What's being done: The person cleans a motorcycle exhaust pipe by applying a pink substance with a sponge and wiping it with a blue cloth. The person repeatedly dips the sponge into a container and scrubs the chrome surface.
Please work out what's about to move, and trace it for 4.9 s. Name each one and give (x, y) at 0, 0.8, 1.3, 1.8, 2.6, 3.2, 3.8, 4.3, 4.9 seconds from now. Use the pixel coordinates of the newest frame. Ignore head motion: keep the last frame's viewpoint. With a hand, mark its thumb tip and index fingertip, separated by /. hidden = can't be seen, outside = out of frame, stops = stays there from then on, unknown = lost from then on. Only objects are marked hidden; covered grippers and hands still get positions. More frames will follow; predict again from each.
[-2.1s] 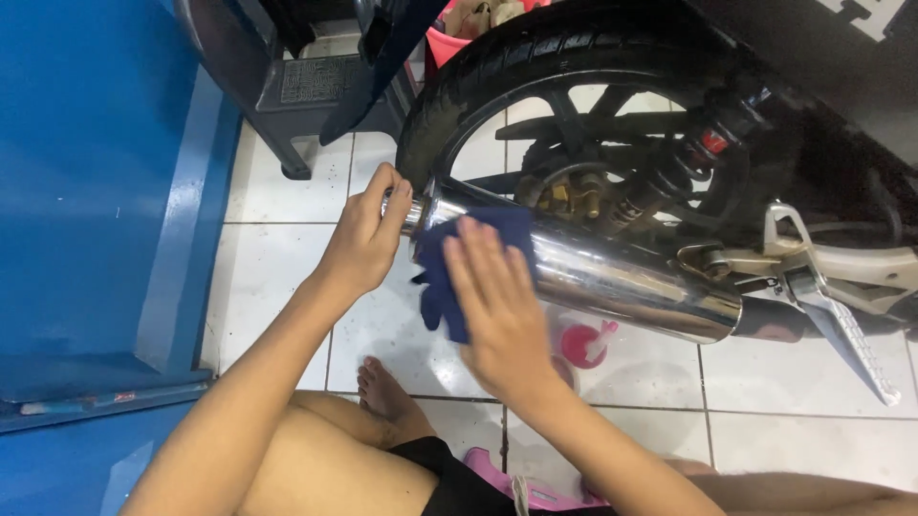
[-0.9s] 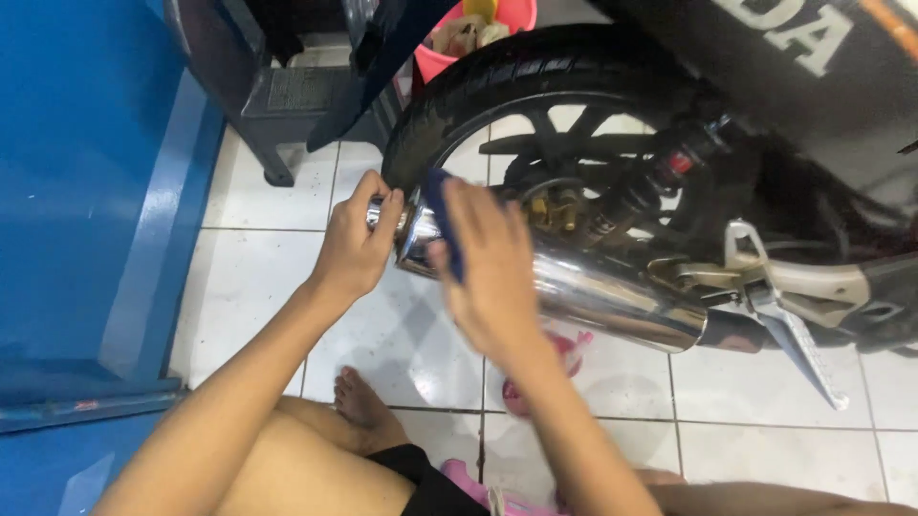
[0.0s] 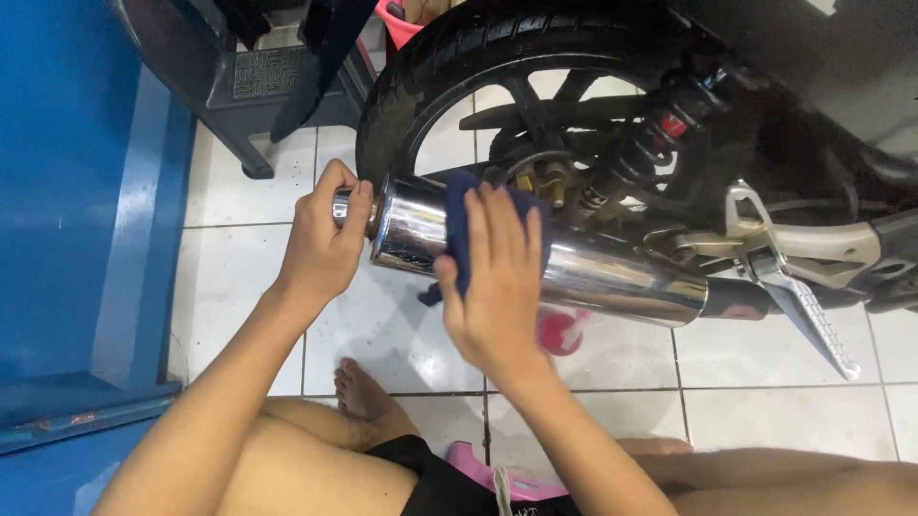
dark blue cloth: (488, 232) (579, 249) (637, 267) (689, 278) (712, 298) (765, 301) (772, 326) (690, 346) (715, 356)
left hand: (362, 181)/(361, 212) (358, 180)/(358, 207) (361, 182)/(361, 210) (366, 186)/(353, 206) (359, 185)/(351, 207) (350, 184)/(344, 202) (346, 186)/(339, 203) (324, 188)/(329, 207) (292, 207)/(302, 212)
right hand: (438, 261)/(472, 193) (485, 282)/(510, 217) (523, 320)/(555, 253) (606, 307)/(642, 262) (653, 319)/(665, 283) (650, 320)/(670, 289) (720, 331)/(705, 315) (658, 345)/(663, 337) (548, 351)/(586, 319)

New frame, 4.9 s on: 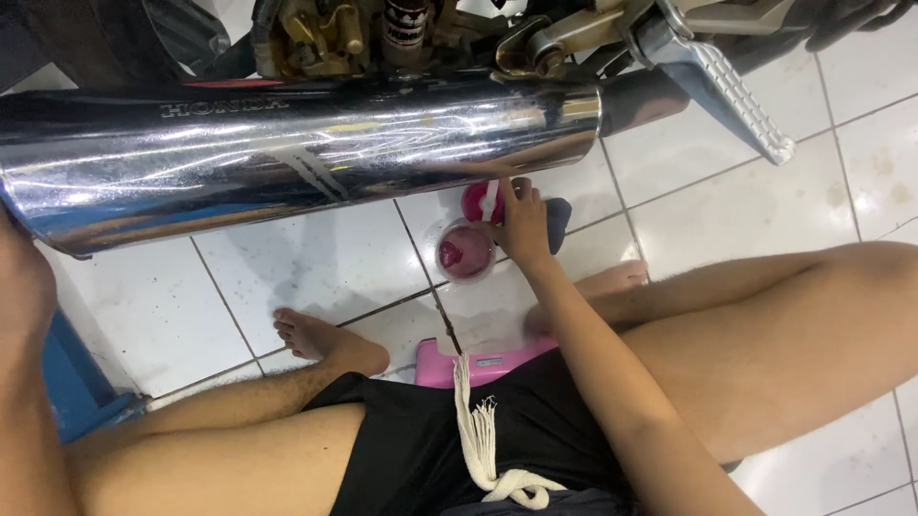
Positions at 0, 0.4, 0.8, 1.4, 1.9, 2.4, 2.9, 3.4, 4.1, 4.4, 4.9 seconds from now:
pink spray bottle: (485, 204) (491, 202) (515, 219) (517, 232) (512, 240) (482, 247) (359, 307) (372, 316) (276, 355) (316, 327) (362, 327)
left hand: (8, 188)/(44, 186) outside/(44, 166) (10, 177)/(44, 154) outside/(40, 177) outside/(8, 160) outside/(6, 171) outside/(1, 162) outside outside outside outside
right hand: (473, 225)/(500, 175) (487, 216)/(496, 171) (522, 207)/(519, 192) (521, 210)/(513, 203) (511, 212)/(501, 204) (481, 213)/(475, 209) (314, 290)/(316, 276) (344, 282)/(338, 284) (191, 323)/(216, 326) (258, 292)/(283, 304) (328, 292)/(334, 302)

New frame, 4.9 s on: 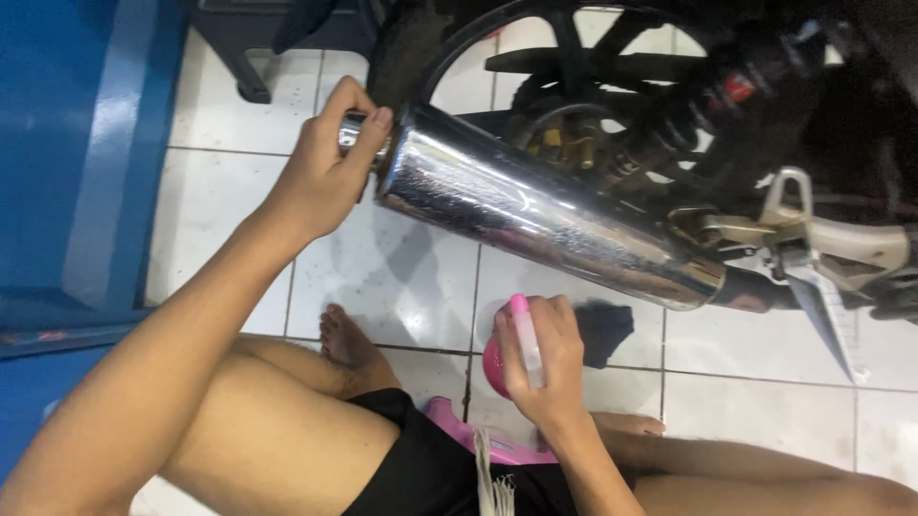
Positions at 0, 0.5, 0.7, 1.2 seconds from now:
pink spray bottle: (511, 355) (557, 351) (555, 351) (579, 317)
right hand: (504, 317)/(498, 326) (557, 314)/(546, 320) (556, 313)/(547, 327) (564, 312)/(576, 295)

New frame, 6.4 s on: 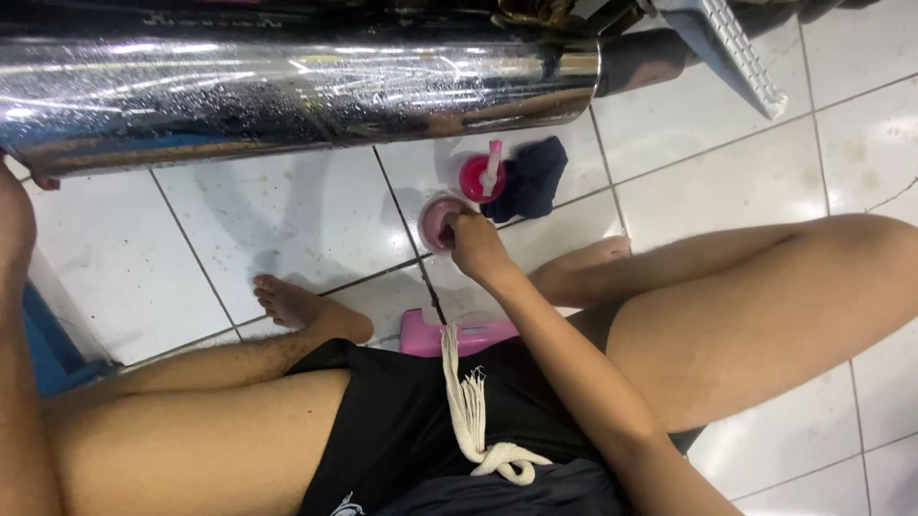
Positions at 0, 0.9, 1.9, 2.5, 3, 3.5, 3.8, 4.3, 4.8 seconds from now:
small dark pink sponge: (449, 228) (549, 80) (528, 78) (548, 81) (552, 76) (521, 82) (551, 84) (555, 83) (577, 71)
left hand: outside/(26, 159) outside/(33, 147) outside outside outside outside outside outside outside
right hand: (459, 240)/(445, 235) (531, 79)/(566, 40) (520, 88)/(549, 40) (542, 89)/(570, 50) (543, 85)/(566, 51) (522, 92)/(535, 53) (550, 82)/(570, 49) (552, 90)/(569, 58) (567, 85)/(580, 69)

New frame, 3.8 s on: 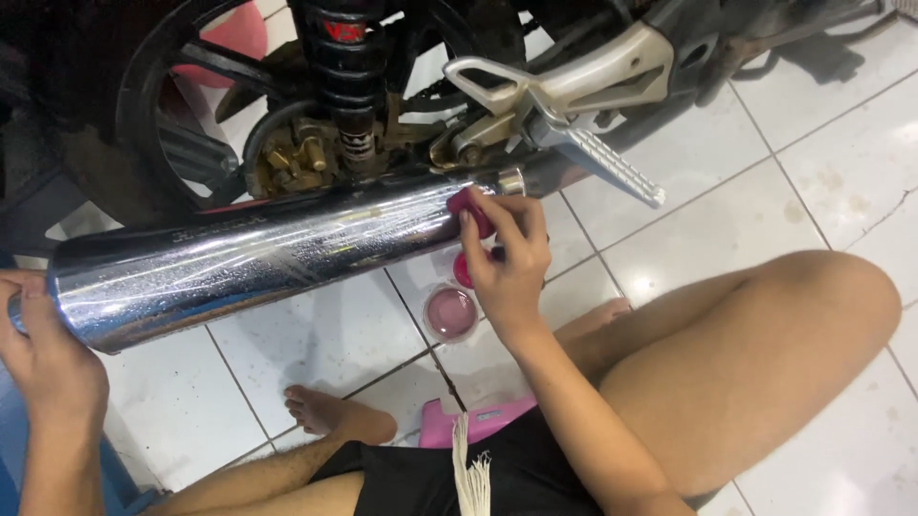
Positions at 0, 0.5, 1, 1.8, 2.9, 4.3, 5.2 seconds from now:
small dark pink sponge: (470, 209) (473, 208) (490, 196) (510, 220) (493, 243) (433, 235) (408, 189)
left hand: (29, 287)/(50, 293) (33, 291)/(74, 274) (30, 291)/(49, 293) (47, 293)/(97, 316) (47, 293)/(97, 300) (43, 276)/(64, 290) (40, 275)/(65, 292)
right hand: (471, 207)/(477, 184) (473, 213)/(478, 190) (486, 206)/(492, 194) (506, 228)/(514, 224) (492, 248)/(494, 250) (440, 238)/(448, 219) (418, 198)/(419, 182)

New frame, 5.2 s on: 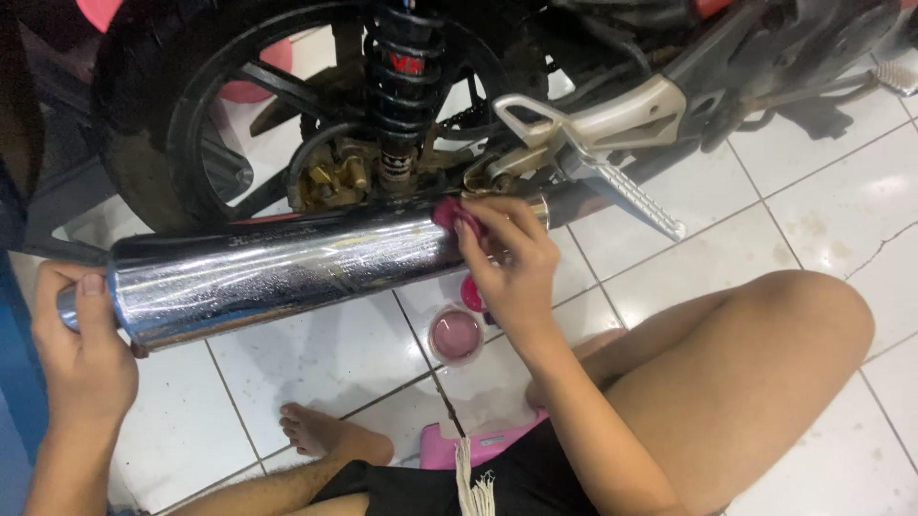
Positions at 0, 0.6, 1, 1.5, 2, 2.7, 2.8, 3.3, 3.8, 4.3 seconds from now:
small dark pink sponge: (455, 215) (438, 211) (429, 224) (442, 230) (403, 257) (422, 253) (419, 274) (445, 282) (458, 272) (432, 288)
right hand: (464, 224)/(465, 210) (448, 219)/(446, 203) (442, 235)/(437, 216) (444, 237)/(444, 219) (421, 265)/(416, 247) (433, 268)/(434, 256) (431, 281)/(431, 271) (447, 285)/(447, 281) (451, 278)/(456, 277) (434, 289)/(435, 289)

